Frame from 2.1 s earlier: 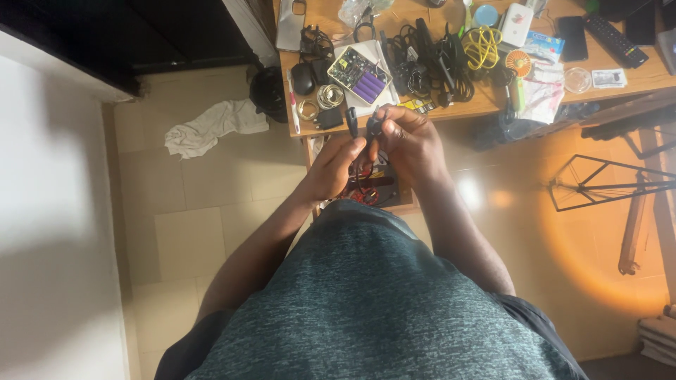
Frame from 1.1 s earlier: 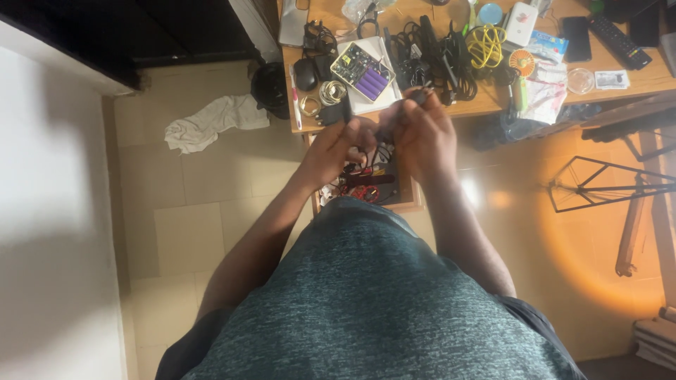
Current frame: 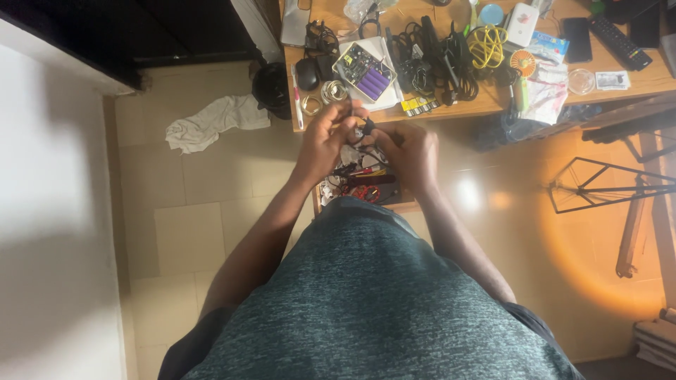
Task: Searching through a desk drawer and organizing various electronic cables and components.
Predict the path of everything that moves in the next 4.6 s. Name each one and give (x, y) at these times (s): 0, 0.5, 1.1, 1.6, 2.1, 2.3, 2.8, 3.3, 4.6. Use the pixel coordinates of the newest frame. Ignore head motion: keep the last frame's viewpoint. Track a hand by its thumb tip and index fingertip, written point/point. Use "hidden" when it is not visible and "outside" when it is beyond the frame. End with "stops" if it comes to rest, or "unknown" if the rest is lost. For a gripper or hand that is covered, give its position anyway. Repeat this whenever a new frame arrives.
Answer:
left hand: (352, 121)/(358, 104) (365, 127)/(367, 111) (363, 129)/(369, 120) (357, 127)/(369, 124) (337, 118)/(342, 110) (334, 116)/(338, 103) (330, 109)/(328, 104) (358, 126)/(360, 123) (356, 125)/(357, 109)
right hand: (375, 136)/(378, 130) (369, 136)/(368, 119) (394, 122)/(378, 114) (409, 112)/(402, 99) (429, 111)/(438, 104) (435, 108)/(448, 109) (417, 118)/(439, 108) (389, 135)/(383, 121) (375, 141)/(380, 116)

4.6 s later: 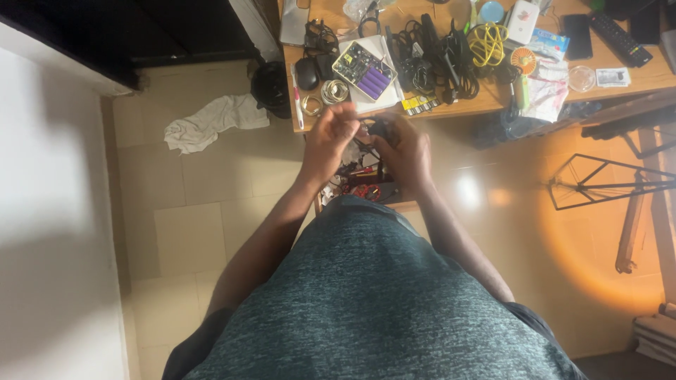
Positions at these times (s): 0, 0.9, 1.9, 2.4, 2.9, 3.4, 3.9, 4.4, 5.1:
left hand: (356, 125)/(356, 108) (360, 132)/(368, 133) (361, 127)/(367, 122) (356, 139)/(370, 128) (362, 141)/(364, 132) (365, 139)/(358, 129) (364, 137)/(356, 132) (343, 120)/(354, 119) (352, 127)/(363, 123)
right hand: (375, 140)/(379, 115) (402, 115)/(401, 99) (378, 137)/(397, 95) (381, 144)/(372, 129) (386, 150)/(370, 137) (367, 151)/(371, 129) (376, 151)/(380, 123) (389, 134)/(386, 124) (388, 134)/(389, 124)

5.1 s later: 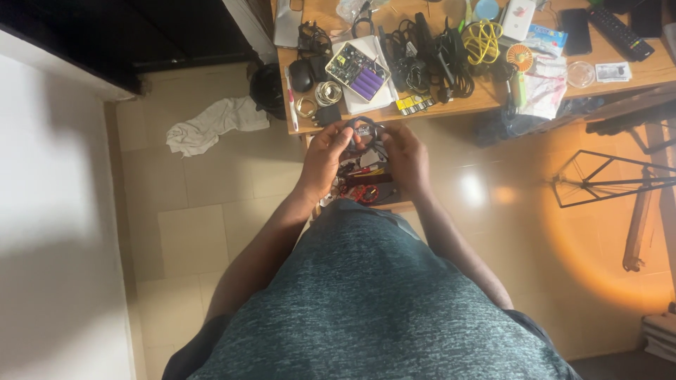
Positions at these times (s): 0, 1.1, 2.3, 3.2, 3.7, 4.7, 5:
short black cable with chunky plug: (363, 135) (379, 144) (459, 112) (486, 90) (493, 85) stops
left hand: (349, 130)/(359, 126) (364, 137)/(371, 151) (406, 122)/(406, 127) (391, 120)/(393, 125) (386, 125)/(388, 129) (343, 181)/(338, 179) (342, 194)/(336, 191)
right hand: (385, 137)/(386, 126) (389, 145)/(382, 140) (466, 117)/(462, 117) (482, 93)/(479, 94) (472, 104)/(469, 105) (391, 160)/(387, 161) (380, 171)/(377, 172)

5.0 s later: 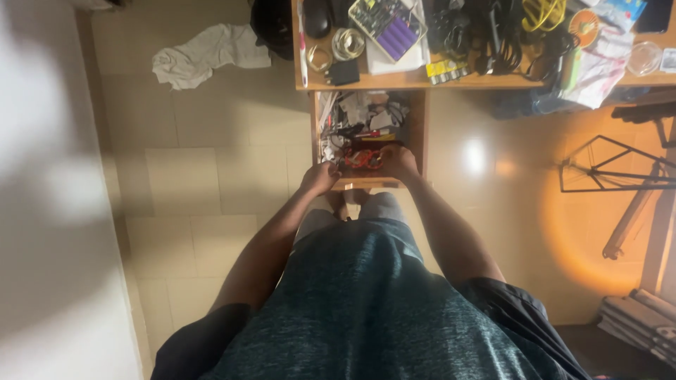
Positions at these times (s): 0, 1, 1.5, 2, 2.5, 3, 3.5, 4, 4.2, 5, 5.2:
thin black cable: hidden hidden hidden (343, 168) (340, 168) (351, 166) (376, 157) (379, 135) (383, 139) (445, 180) (427, 158)
wooden desk drawer: (368, 139) (369, 151) (362, 156) stops
left hand: (340, 173)/(333, 168) (344, 199)/(338, 196) (331, 180)/(332, 178) (325, 178)/(324, 177) (321, 180)/(320, 177) (335, 169)/(332, 154) (362, 160)/(363, 162) (346, 160)/(356, 157) (347, 163)/(356, 157) (423, 176)/(424, 176) (384, 168)/(392, 176)
right hand: (385, 152)/(381, 152) (376, 188)/(376, 190) (370, 182)/(371, 179) (352, 180)/(353, 174) (342, 173)/(346, 168) (366, 168)/(366, 161) (392, 157)/(391, 146) (398, 160)/(396, 151) (408, 161)/(409, 153) (452, 173)/(446, 164) (468, 158)/(462, 155)

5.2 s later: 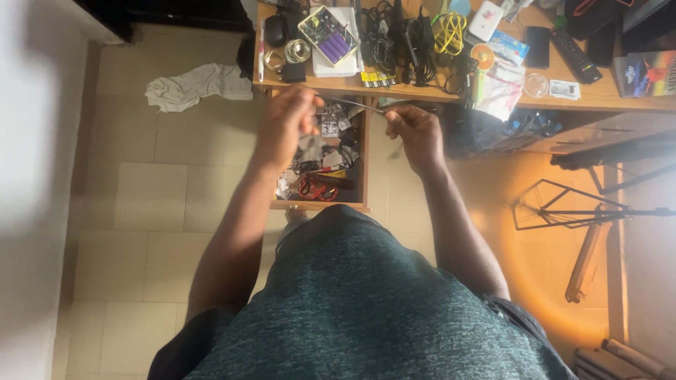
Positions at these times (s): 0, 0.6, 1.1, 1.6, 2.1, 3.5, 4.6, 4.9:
thin black cable: (351, 103) (335, 84) (346, 113) (352, 126) (353, 127) (307, 92) (299, 84) (303, 84)
left hand: (307, 92)/(318, 107) (285, 101)/(301, 104) (330, 124)/(338, 119) (335, 133)/(335, 136) (336, 130)/(346, 137) (275, 82)/(287, 93) (294, 79)/(302, 86) (295, 83)/(308, 98)
right hand: (390, 114)/(386, 115) (388, 139)/(383, 120) (358, 131)/(353, 129) (370, 119)/(373, 117) (365, 127)/(364, 120) (339, 112)/(340, 109) (298, 98)/(299, 91) (309, 80)/(307, 74)

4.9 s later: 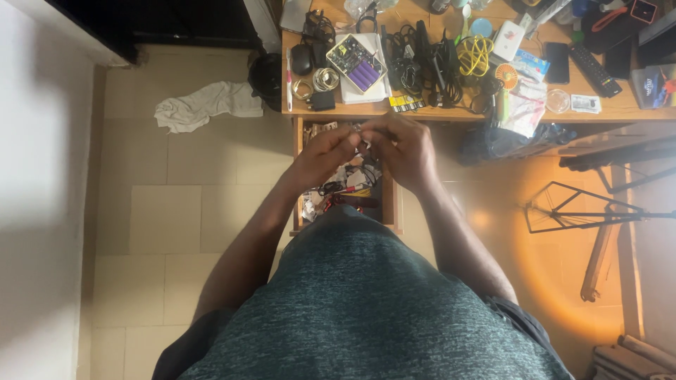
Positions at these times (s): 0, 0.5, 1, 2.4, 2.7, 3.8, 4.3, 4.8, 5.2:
thin black cable: (361, 137) (362, 135) (360, 138) (337, 143) (340, 140) (358, 138) (362, 138) stops
left hand: (355, 138)/(363, 148) (348, 132)/(360, 146) (359, 133)/(355, 140) (323, 113)/(338, 123) (319, 112)/(332, 122) (350, 124)/(356, 139) (354, 129)/(359, 148) (344, 125)/(355, 141) (347, 126)/(356, 137)
right hand: (368, 133)/(365, 127) (372, 135)/(369, 120) (374, 137)/(370, 131) (354, 162)/(348, 160) (376, 150)/(380, 132) (366, 136)/(377, 121) (369, 142)/(370, 127) (421, 114)/(429, 109) (402, 125)/(404, 117)

